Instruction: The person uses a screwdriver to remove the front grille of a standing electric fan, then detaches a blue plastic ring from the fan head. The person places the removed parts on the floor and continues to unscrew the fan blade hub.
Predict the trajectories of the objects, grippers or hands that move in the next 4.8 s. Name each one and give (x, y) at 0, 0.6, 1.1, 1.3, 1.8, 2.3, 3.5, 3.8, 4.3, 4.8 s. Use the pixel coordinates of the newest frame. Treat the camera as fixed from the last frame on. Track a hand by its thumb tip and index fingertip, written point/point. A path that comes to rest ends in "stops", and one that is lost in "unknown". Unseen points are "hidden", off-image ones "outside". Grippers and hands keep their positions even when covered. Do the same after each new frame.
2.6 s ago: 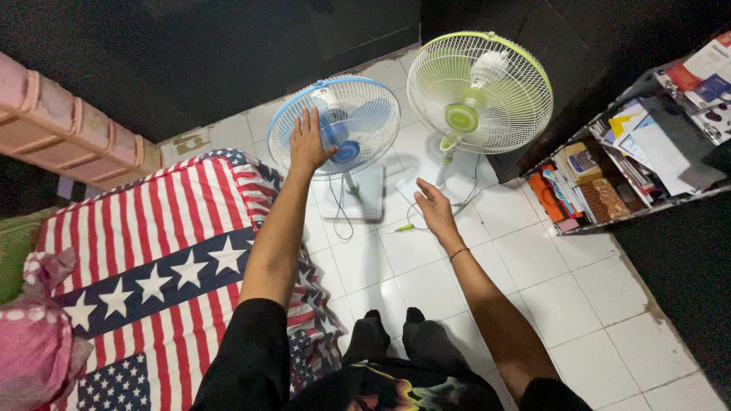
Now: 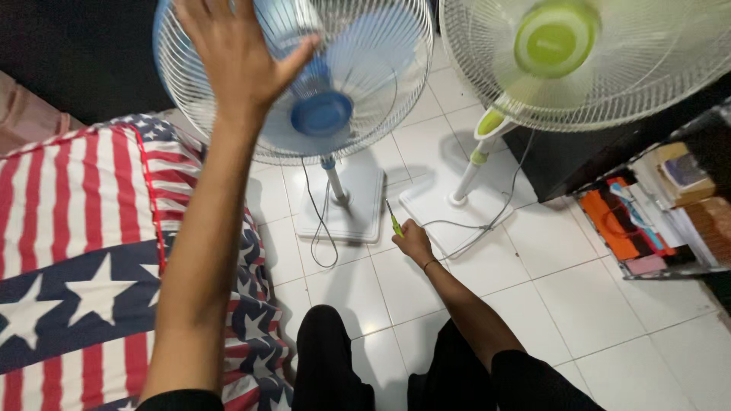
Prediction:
blue and white standing fan: (318, 103) (306, 58) (315, 56) (316, 35) (299, 5) (326, 47) (333, 96) (337, 108) (354, 127) (352, 131)
green-handled screwdriver: (394, 221) (386, 12) outside outside outside outside (469, 95) (469, 107) (473, 115) (472, 128)
left hand: (308, 44)/outside (297, 65)/outside (320, 109)/(269, 30) (332, 54)/outside outside outside/(204, 30) (259, 153)/(250, 140) (345, 195)/(338, 183) (376, 159)/(369, 149) (376, 161)/(370, 153)
right hand: (393, 238)/(404, 233) (385, 52)/(404, 19) outside outside outside (437, 10)/outside (453, 101)/(456, 56) (450, 113)/(445, 73) (451, 122)/(441, 80) (445, 129)/(440, 84)

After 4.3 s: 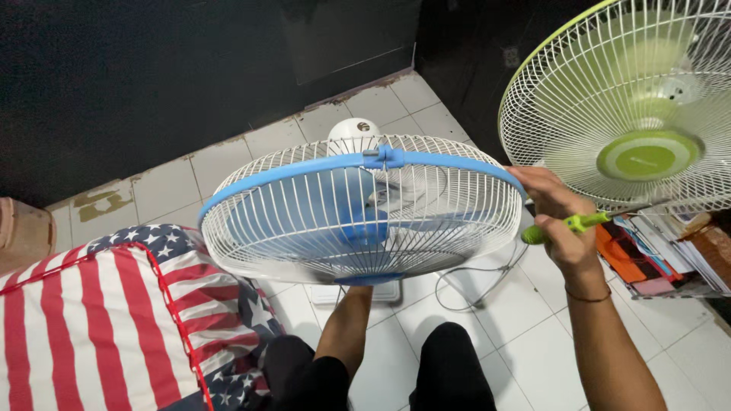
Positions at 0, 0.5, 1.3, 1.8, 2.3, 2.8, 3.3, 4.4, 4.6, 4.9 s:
blue and white standing fan: (363, 217) (360, 221) (341, 236) (331, 228) (350, 234) (362, 234) stops
green-handled screwdriver: (580, 223) (585, 241) (509, 314) (447, 343) (514, 268) (465, 218) (409, 176) (416, 172) (411, 161) (419, 172)
left hand: (381, 237)/(369, 226) (378, 237)/(369, 228) (249, 271)/(237, 265) (260, 126)/(237, 83) (289, 109)/(265, 67) (323, 127)/(338, 103) (331, 127)/(338, 107) (342, 133)/(348, 113) (344, 135)/(350, 116) (347, 133)/(355, 116)
right hand: (539, 228)/(513, 175) (537, 240)/(515, 181) (482, 322)/(452, 237) (436, 332)/(430, 240) (482, 266)/(466, 203) (461, 236)/(487, 200) (422, 199)/(432, 194) (442, 167)/(427, 174) (438, 159)/(440, 192) (419, 187)/(455, 188)

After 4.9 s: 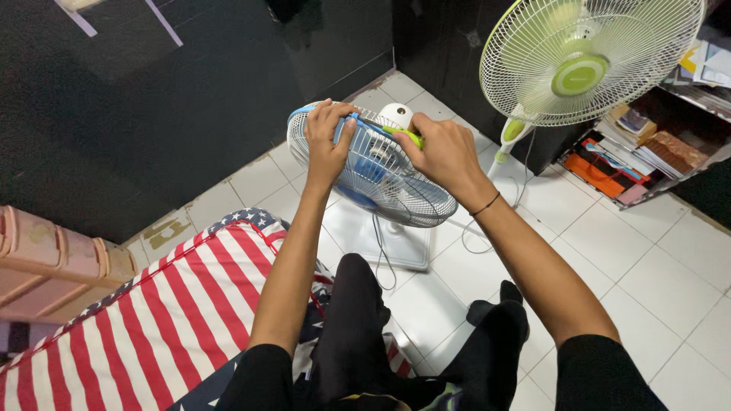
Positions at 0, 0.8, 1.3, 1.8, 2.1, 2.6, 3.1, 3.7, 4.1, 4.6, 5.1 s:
right hand: (396, 138)/(414, 137) (405, 146)/(427, 133) (413, 141)/(423, 134) (418, 137)/(425, 133) (416, 141)/(424, 123) (415, 140)/(426, 132) (417, 136)/(428, 134) (414, 142)/(422, 135) (416, 144)/(424, 132) stops

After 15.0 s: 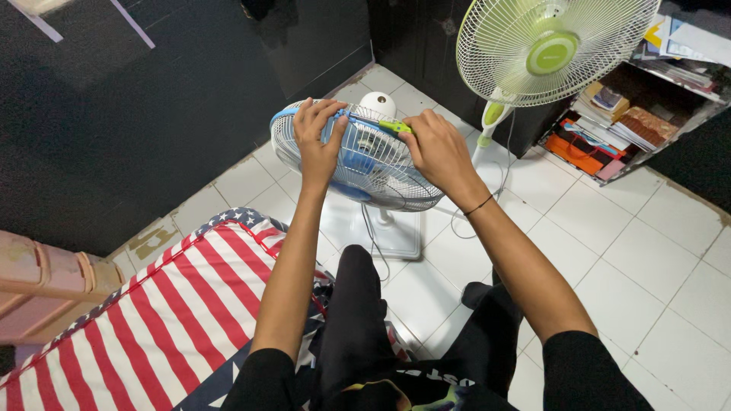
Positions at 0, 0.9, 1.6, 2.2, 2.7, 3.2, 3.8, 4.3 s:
green-handled screwdriver: (387, 124) (387, 130) (414, 132) (419, 143) (422, 144) (459, 177) (460, 200) (460, 191)
left hand: (347, 120)/(345, 109) (347, 121)/(345, 110) (345, 121)/(339, 103) (339, 130)/(310, 98) (328, 136)/(279, 116) (277, 147)/(267, 140) (273, 153)/(274, 147) (273, 150)/(266, 141)
right hand: (400, 135)/(407, 121) (397, 143)/(403, 128) (405, 150)/(417, 129) (407, 155)/(419, 136) (414, 151)/(422, 141) (446, 174)/(459, 163) (444, 195)/(453, 185) (448, 189)/(456, 180)

